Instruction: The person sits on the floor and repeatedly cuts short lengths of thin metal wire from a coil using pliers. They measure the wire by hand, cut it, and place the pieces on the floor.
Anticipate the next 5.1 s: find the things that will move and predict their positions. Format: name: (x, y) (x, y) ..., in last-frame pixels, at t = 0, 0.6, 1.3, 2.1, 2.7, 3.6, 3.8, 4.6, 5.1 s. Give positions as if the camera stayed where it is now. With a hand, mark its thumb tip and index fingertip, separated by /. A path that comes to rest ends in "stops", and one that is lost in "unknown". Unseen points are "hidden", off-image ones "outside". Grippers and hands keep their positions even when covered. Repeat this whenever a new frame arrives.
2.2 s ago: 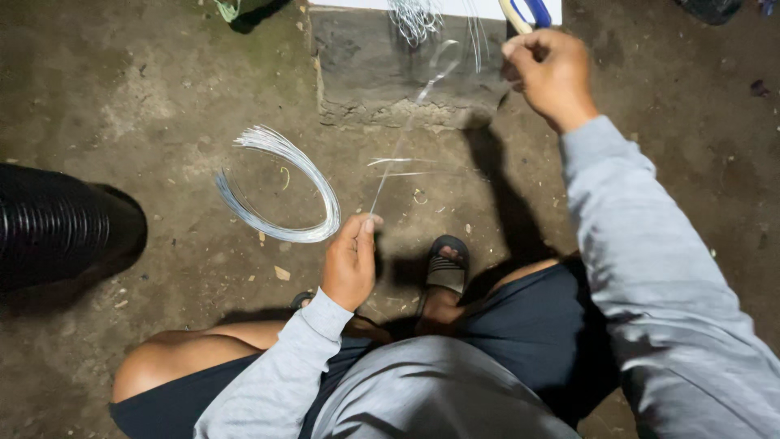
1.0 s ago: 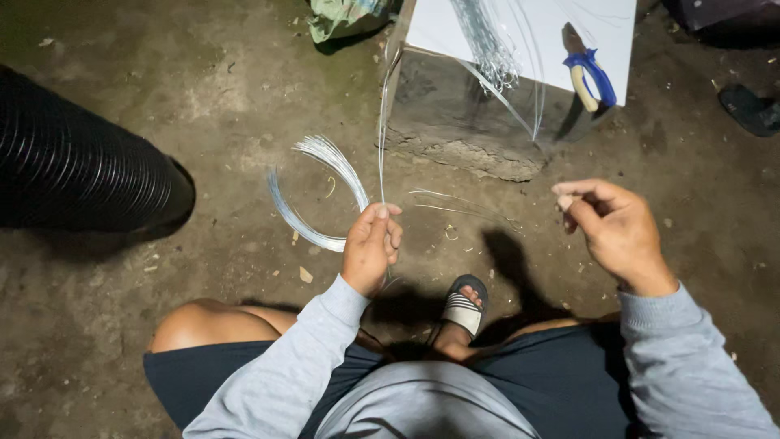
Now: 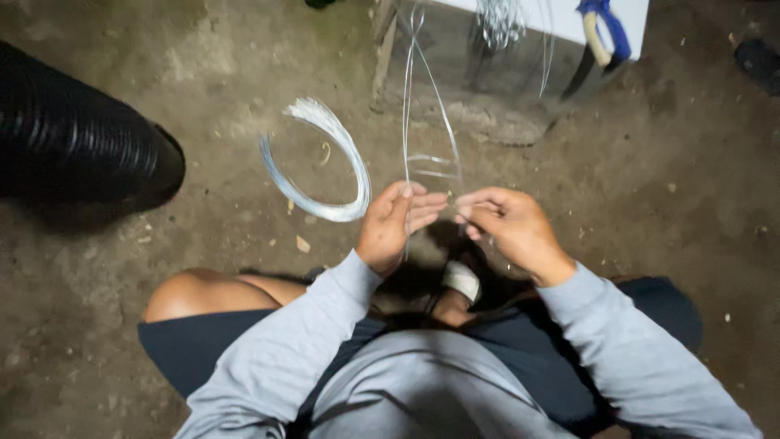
looped bunch of thin wire strands: (406, 128) (412, 156) (415, 173) (503, 164) (508, 183) (461, 183) (459, 185) (458, 195) (453, 195)
left hand: (407, 190)/(423, 194) (412, 191)/(429, 184) (415, 187)/(430, 181) (426, 230)/(433, 225) (424, 241)/(426, 259) (462, 191)/(456, 183) (447, 206)/(457, 185) (457, 197)/(467, 201) (446, 204)/(452, 188)
right hand: (469, 211)/(462, 206) (431, 230)/(423, 231) (428, 225)/(420, 224) (554, 114)/(533, 113) (562, 137)/(558, 138) (471, 174)/(469, 179) (469, 181)/(467, 190) (474, 191)/(466, 192) (466, 189)/(460, 189)

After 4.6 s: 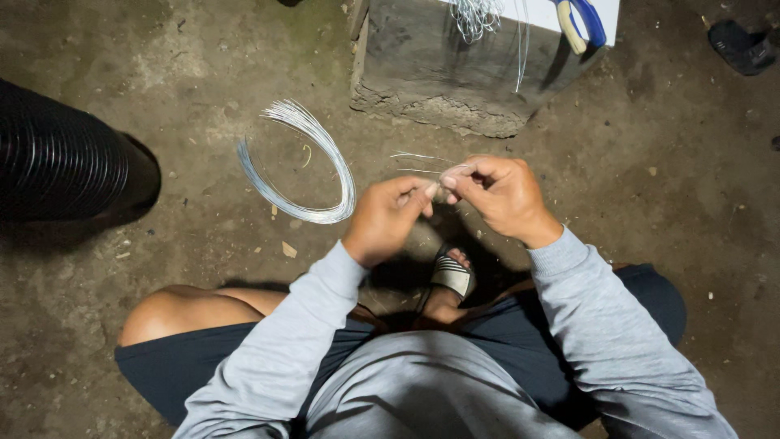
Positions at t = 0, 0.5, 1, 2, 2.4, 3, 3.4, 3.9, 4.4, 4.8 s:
looped bunch of thin wire strands: (436, 185) (432, 186) (433, 187) (429, 184) (425, 185) (424, 189) (435, 202) (416, 187) (435, 214) (419, 192)
left hand: (435, 188)/(445, 191) (424, 196)/(429, 179) (426, 195)/(429, 187) (423, 191)/(428, 188) (417, 191)/(421, 181) (414, 193)/(417, 189) (423, 212)/(428, 205) (406, 196)/(411, 186) (421, 225)/(427, 215) (409, 201)/(412, 196)
right hand: (452, 180)/(445, 182) (445, 178)/(439, 179) (472, 163)/(459, 168) (454, 185)/(456, 180) (431, 210)/(439, 204) (436, 204)/(431, 204) (448, 193)/(449, 189) (432, 202)/(423, 201) (450, 197)/(444, 204) (435, 203)/(428, 203)

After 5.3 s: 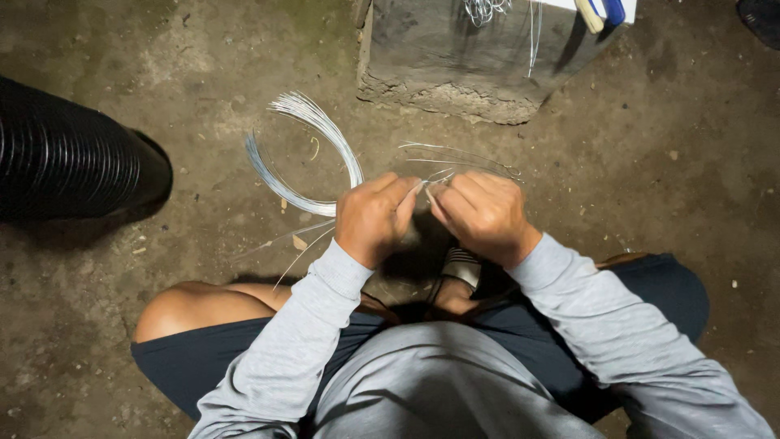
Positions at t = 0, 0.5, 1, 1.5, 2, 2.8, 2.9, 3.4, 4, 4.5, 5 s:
looped bunch of thin wire strands: (424, 183) (437, 207) (428, 192) (431, 202) (430, 199) (432, 200) (434, 204) (434, 197) (431, 201) (438, 213) (439, 212)
left hand: (414, 192)/(416, 183) (427, 214)/(430, 205) (417, 202)/(418, 192) (416, 222)/(423, 208) (419, 208)/(422, 203) (425, 211)/(422, 207) (428, 212)/(421, 212) (420, 205)/(420, 201) (419, 213)/(413, 209) (425, 230)/(429, 224) (430, 225)/(426, 220)
right hand: (431, 202)/(439, 196) (439, 199)/(437, 206) (438, 198)/(440, 188) (441, 209)/(442, 199) (441, 206)/(434, 201) (447, 206)/(449, 197) (447, 205)/(447, 204) (455, 196)/(449, 189) (439, 206)/(445, 198) (450, 222)/(455, 223) (445, 214)/(450, 211)

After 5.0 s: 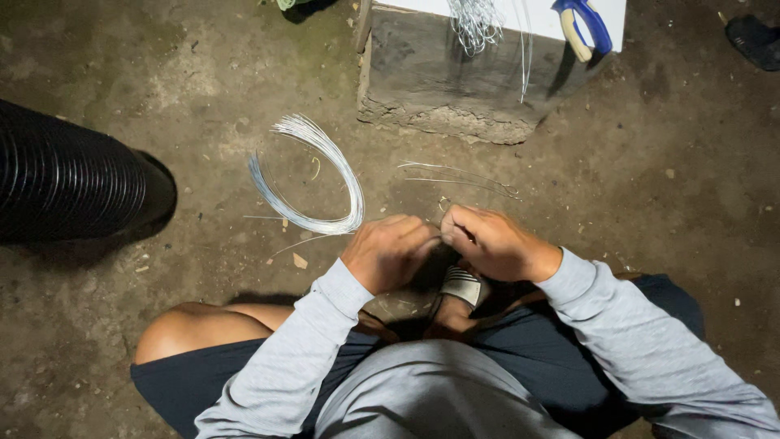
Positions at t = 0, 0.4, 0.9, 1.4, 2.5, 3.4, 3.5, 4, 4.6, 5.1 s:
pliers with blue and cream handles: (578, 21) (578, 21) (578, 21) outside (452, 208) (359, 296) (362, 297) (377, 284) (353, 297) (364, 289)
looped bunch of thin wire strands: (439, 234) (425, 229) (408, 184) (378, 128) (461, 142) (427, 146) (428, 145) (437, 155) (431, 151) (430, 148)
left hand: (431, 247)/(426, 242) (423, 233)/(405, 231) (427, 218)/(425, 195) (376, 191)/(378, 178) (425, 226)/(430, 215) (386, 213)/(384, 199) (386, 213)/(384, 199) (385, 214)/(388, 206) stops
right hand: (445, 237)/(450, 234) (445, 239)/(453, 233) (429, 203)/(422, 206) (551, 32)/(588, 3) (441, 194)/(454, 169) (430, 247)/(433, 237) (431, 247)/(434, 237) (436, 245)/(446, 244) (428, 250)/(431, 238) (430, 247)/(434, 237)

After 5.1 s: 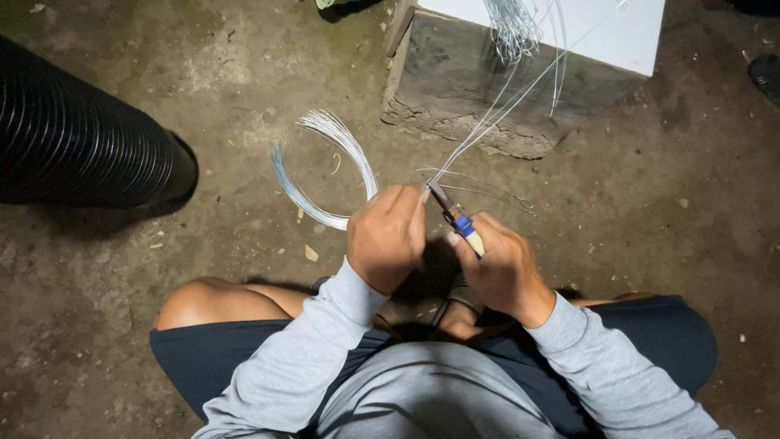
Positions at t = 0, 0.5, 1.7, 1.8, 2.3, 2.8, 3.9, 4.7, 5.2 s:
pliers with blue and cream handles: (461, 223) (463, 224) (463, 225) (464, 224) (465, 223) (463, 220) (463, 219) (608, 29) (605, 10)
looped bunch of thin wire strands: (469, 141) (473, 147) (480, 151) (482, 152) (482, 151) (475, 147) (476, 133) (367, 109) (394, 110)
left hand: (422, 201)/(421, 195) (426, 196)/(434, 198) (421, 193)/(433, 201) (423, 196)/(434, 201) (426, 198)/(434, 200) (430, 198)/(427, 184) (424, 195)/(434, 194) (391, 173)/(402, 172) (410, 178)/(417, 177)
right hand: (454, 240)/(458, 230) (455, 239)/(458, 226) (451, 239)/(455, 222) (453, 239)/(455, 223) (455, 236)/(459, 220) (458, 233)/(463, 219) (457, 234)/(461, 218) (607, 52)/(630, 46) (599, 30)/(625, 22)

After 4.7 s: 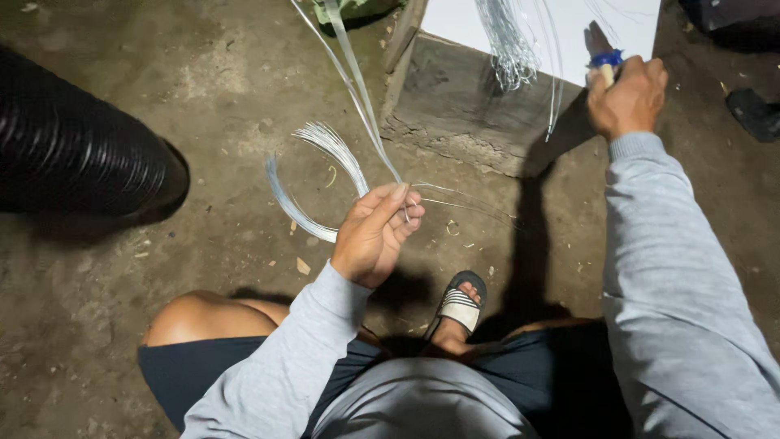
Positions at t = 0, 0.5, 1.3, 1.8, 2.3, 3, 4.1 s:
pliers with blue and cream handles: (604, 59) (604, 42) (644, 61) stops
looped bunch of thin wire strands: (372, 128) (398, 129) (499, 27) hidden hidden hidden hidden
thin wire with hooked end: (461, 191) (461, 191) (461, 191) (461, 191) (461, 191) (470, 184) (464, 222)
left hand: (394, 193)/(405, 191) (413, 198)/(419, 197) (433, 221)/(430, 204) (402, 207)/(400, 198) (420, 208)/(421, 201) (432, 226)/(432, 218) (447, 229)/(455, 221)
right hand: (600, 79)/(622, 74) (595, 59)/(620, 53) (513, 35)/(508, 37) (581, 32)/(592, 29) (581, 120)/(574, 131) (506, 225)/(504, 211) (493, 198)/(489, 198)

